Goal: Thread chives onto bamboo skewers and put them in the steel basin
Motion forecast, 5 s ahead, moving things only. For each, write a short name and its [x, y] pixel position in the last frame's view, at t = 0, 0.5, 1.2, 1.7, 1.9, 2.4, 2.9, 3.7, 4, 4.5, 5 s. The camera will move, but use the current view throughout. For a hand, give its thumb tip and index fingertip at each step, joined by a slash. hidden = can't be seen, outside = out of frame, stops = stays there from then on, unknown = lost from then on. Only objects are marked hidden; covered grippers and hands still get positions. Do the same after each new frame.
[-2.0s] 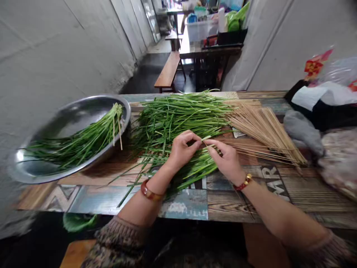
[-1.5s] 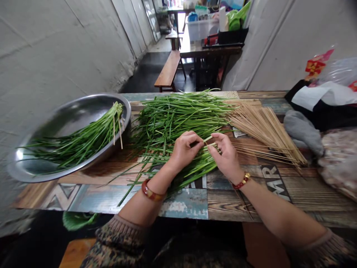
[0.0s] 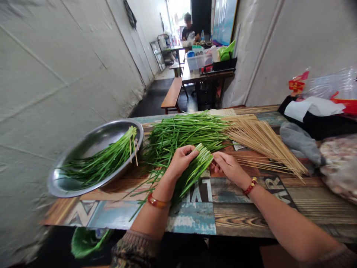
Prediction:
bamboo skewer threaded with chives: [195, 168] [193, 157] [183, 184] [185, 200] [189, 200] [192, 198] [190, 203] [190, 204] [192, 205] [192, 201] [189, 204]
left hand: [201, 151]/[196, 157] [194, 144]/[195, 140] [198, 175]/[206, 152] [190, 176]/[205, 160] [194, 180]/[208, 164] [182, 166]/[191, 166] [184, 179]/[198, 160] [176, 171]/[198, 157] [194, 183]/[203, 163] [182, 169]/[196, 159] [201, 180]/[202, 161]
right hand: [213, 157]/[209, 163] [218, 145]/[214, 148] [224, 148]/[218, 153] [228, 163]/[221, 165] [228, 161]/[222, 165] [232, 160]/[226, 163] [232, 168]/[227, 172] [227, 168]/[224, 173] [230, 172]/[225, 177] [231, 171]/[227, 173] [226, 173]/[222, 177]

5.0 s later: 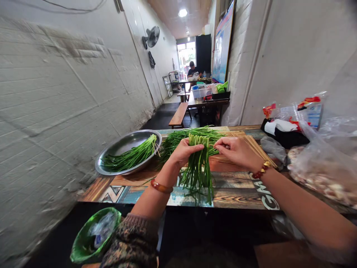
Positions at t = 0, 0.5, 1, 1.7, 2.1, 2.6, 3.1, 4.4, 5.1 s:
bamboo skewer threaded with chives: [198, 163] [198, 164] [200, 164] [201, 163] [198, 163] [193, 158] [197, 160] [206, 169] [201, 165]
left hand: [205, 147]/[205, 143] [206, 149]/[205, 143] [200, 144]/[202, 145] [199, 141]/[200, 147] [202, 151]/[203, 147] [201, 148]/[203, 145] [205, 151]/[208, 150] [227, 149]/[227, 149] [208, 141]/[208, 143]
right hand: [217, 146]/[215, 151] [215, 148]/[214, 153] [217, 148]/[216, 153] [219, 147]/[217, 152] [215, 143]/[216, 150] [210, 149]/[208, 140] [208, 152]/[209, 153] [217, 167]/[218, 167] [217, 159]/[213, 159]

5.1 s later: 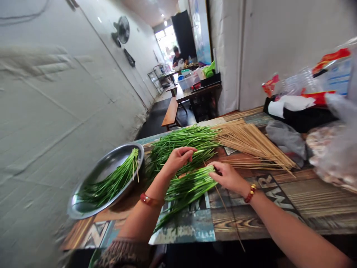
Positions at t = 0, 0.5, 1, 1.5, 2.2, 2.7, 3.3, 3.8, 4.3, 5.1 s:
single green chive stalk: [177, 159] [181, 167] [183, 171] stops
left hand: [195, 152]/[197, 152] [196, 158]/[196, 159] [196, 160]/[198, 163] [198, 161]/[200, 160] [198, 161]/[200, 160] [198, 161]/[200, 161] stops
right hand: [211, 173]/[206, 173] [204, 168]/[202, 164] stops

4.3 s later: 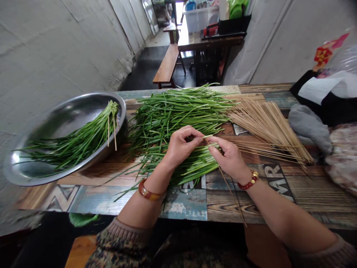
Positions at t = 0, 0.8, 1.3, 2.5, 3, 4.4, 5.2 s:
bamboo skewer threaded with chives: [195, 163] [195, 163] [195, 164] [195, 164] [196, 163] [195, 163] [190, 154]
left hand: [203, 139]/[205, 139] [205, 138]/[203, 139] [203, 139]/[202, 141] [202, 139]/[203, 142] [202, 139]/[203, 142] [202, 142]/[202, 143] [198, 137]/[197, 142]
right hand: [210, 147]/[202, 139] [210, 147]/[202, 139] [209, 147]/[203, 141] [209, 147]/[202, 142] [210, 147]/[201, 142] [209, 147]/[207, 136] [221, 135]/[213, 134]

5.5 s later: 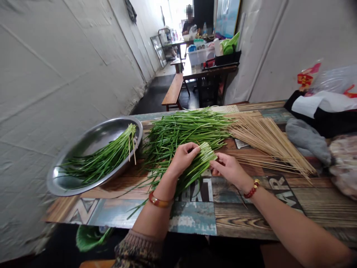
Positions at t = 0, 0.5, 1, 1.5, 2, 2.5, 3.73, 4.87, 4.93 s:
bamboo skewer threaded with chives: [195, 165] [191, 168] hidden hidden hidden hidden outside hidden hidden
left hand: [202, 148]/[201, 153] [202, 148]/[200, 149] [135, 173]/[169, 159] [71, 231]/[139, 184] [65, 214]/[120, 189] [74, 245]/[120, 189] [84, 239]/[106, 208] outside/[29, 233] outside/[39, 233]
right hand: [209, 161]/[208, 161] [212, 163]/[206, 156] [212, 169]/[200, 164] [172, 202]/[172, 193] [158, 193]/[161, 187] [136, 197]/[147, 196] [119, 192]/[142, 177] outside/[18, 223] [2, 232]/[52, 208]

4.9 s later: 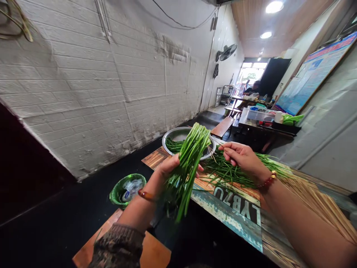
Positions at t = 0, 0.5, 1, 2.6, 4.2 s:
bamboo skewer threaded with chives: [190, 156] [190, 151] [194, 147] [192, 143] [192, 143]
left hand: [178, 159]/[196, 158] [184, 163]/[187, 158] unknown
right hand: [222, 148]/[218, 151] [213, 162]/[210, 163] [206, 143]/[205, 145] [295, 206]/[287, 202] [301, 204]/[299, 207]

